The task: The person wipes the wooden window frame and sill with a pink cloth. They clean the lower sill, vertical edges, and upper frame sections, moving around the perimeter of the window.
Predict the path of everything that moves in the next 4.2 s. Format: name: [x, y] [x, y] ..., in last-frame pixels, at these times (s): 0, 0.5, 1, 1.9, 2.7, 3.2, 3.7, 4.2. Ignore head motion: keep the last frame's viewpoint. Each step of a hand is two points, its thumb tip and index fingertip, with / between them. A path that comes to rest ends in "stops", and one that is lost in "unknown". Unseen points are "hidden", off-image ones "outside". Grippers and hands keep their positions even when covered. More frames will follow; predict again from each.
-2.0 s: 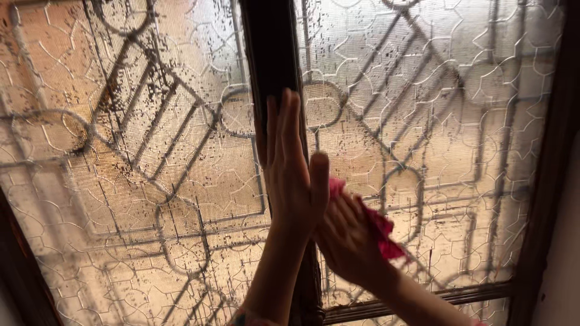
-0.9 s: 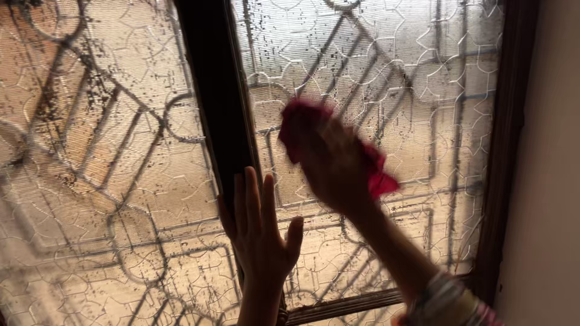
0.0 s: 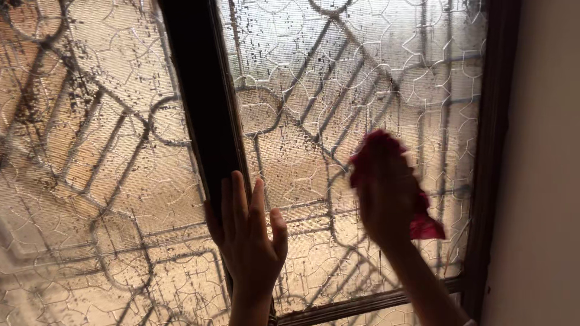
pink cloth: [393, 181] [410, 261] [455, 243] outside outside outside outside outside
left hand: [272, 210]/[257, 181] [270, 209]/[257, 180] [281, 240]/[264, 211] outside/[253, 314] outside/[250, 322] outside/[253, 324] outside outside
right hand: [360, 182]/[370, 154] [380, 261]/[401, 243] [429, 253]/[455, 225] outside outside/[286, 324] outside/[281, 323] outside outside

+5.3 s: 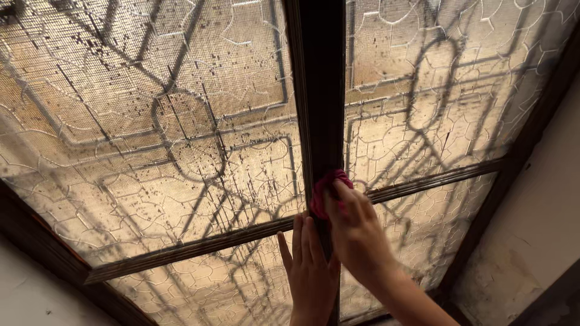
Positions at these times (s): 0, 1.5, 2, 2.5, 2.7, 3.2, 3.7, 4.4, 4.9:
pink cloth: [330, 192] [370, 198] [355, 199] [361, 239] [358, 232] [376, 214] [373, 223] [488, 185] [505, 174]
left hand: [340, 248]/[309, 221] [343, 245]/[316, 218] [342, 245]/[315, 218] [344, 245]/[315, 218] [343, 243]/[315, 218] [344, 244]/[316, 216] [349, 239]/[314, 217] [348, 234]/[318, 213] [344, 234]/[317, 213]
right hand: [336, 221]/[329, 195] [368, 211]/[369, 195] [356, 214]/[356, 200] [356, 220]/[354, 204] [359, 221]/[356, 205] [381, 210]/[378, 194] [379, 218]/[375, 202] [490, 175]/[497, 164] [507, 173]/[513, 157]

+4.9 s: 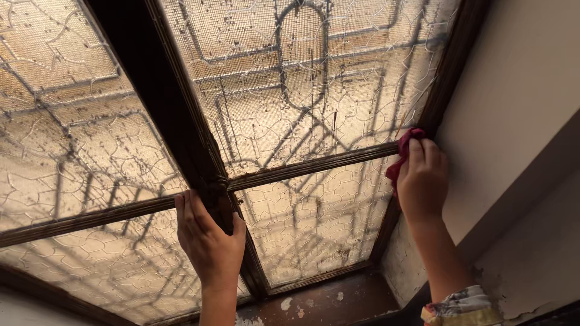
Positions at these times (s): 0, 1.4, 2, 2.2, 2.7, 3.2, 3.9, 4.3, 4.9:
pink cloth: [405, 158] [283, 197] [275, 209] [291, 208] [349, 195] [332, 209] [274, 265] [341, 270] [313, 284]
left hand: [234, 214]/[192, 193] [234, 223]/[192, 193] [227, 213]/[194, 194] [230, 213]/[195, 195] [236, 213]/[196, 195] [239, 241]/[203, 225] outside/[267, 317] outside/[270, 316] outside/[273, 320]
right hand: [407, 157]/[413, 140] [271, 212]/[268, 199] [273, 223]/[272, 214] [288, 222]/[290, 212] [346, 204]/[352, 188] [323, 218]/[324, 207] [275, 277]/[267, 269] [331, 286]/[325, 276] [305, 307]/[300, 292]

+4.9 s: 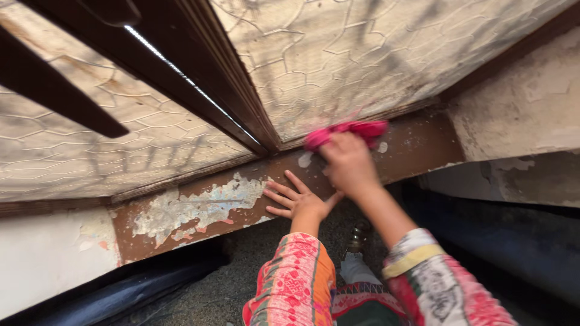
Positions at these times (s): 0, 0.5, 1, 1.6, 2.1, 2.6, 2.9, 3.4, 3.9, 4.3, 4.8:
pink cloth: [346, 135] [358, 138] [429, 117] [424, 140] [421, 141] [424, 139] [426, 150] [428, 156] [429, 154] [436, 156] [392, 170]
right hand: [333, 164]/[326, 147] [346, 150]/[340, 140] [415, 132]/[429, 114] [425, 125]/[444, 109] [437, 122]/[445, 115] [436, 117]/[443, 109] [438, 128]/[446, 122] [440, 138]/[448, 132] [445, 137]/[449, 130] [444, 145]/[456, 133] [401, 152]/[400, 138]

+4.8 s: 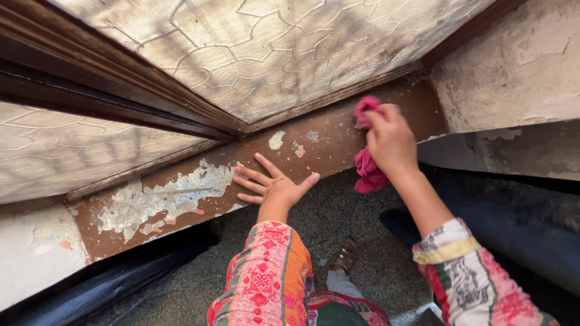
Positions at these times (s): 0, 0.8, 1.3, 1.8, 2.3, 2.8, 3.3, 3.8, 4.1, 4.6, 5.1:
pink cloth: [369, 147] [373, 127] [370, 131] [407, 131] [409, 119] [409, 123] [349, 166] [320, 174] [397, 117] [328, 149] [307, 155]
right hand: [378, 127]/[378, 112] [374, 113]/[388, 91] [377, 118]/[377, 101] [425, 110]/[434, 99] [423, 100]/[429, 88] [417, 105]/[425, 88] [356, 157]/[349, 146] [332, 160]/[323, 149] [395, 100]/[405, 84] [337, 142]/[328, 129] [314, 162]/[299, 150]

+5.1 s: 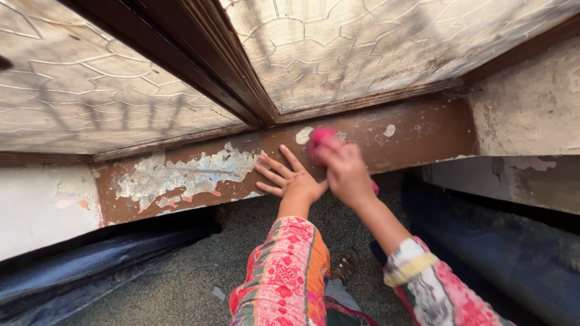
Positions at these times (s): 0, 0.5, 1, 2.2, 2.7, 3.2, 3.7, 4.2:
pink cloth: [333, 154] [388, 125] [424, 132] [354, 137] [405, 127] [374, 147] [334, 165] [351, 157]
right hand: [338, 162]/[327, 147] [388, 130]/[391, 108] [432, 118]/[446, 100] [352, 141]/[351, 122] [405, 125]/[413, 107] [380, 146]/[374, 129] [340, 169]/[325, 159] [345, 160]/[334, 143]

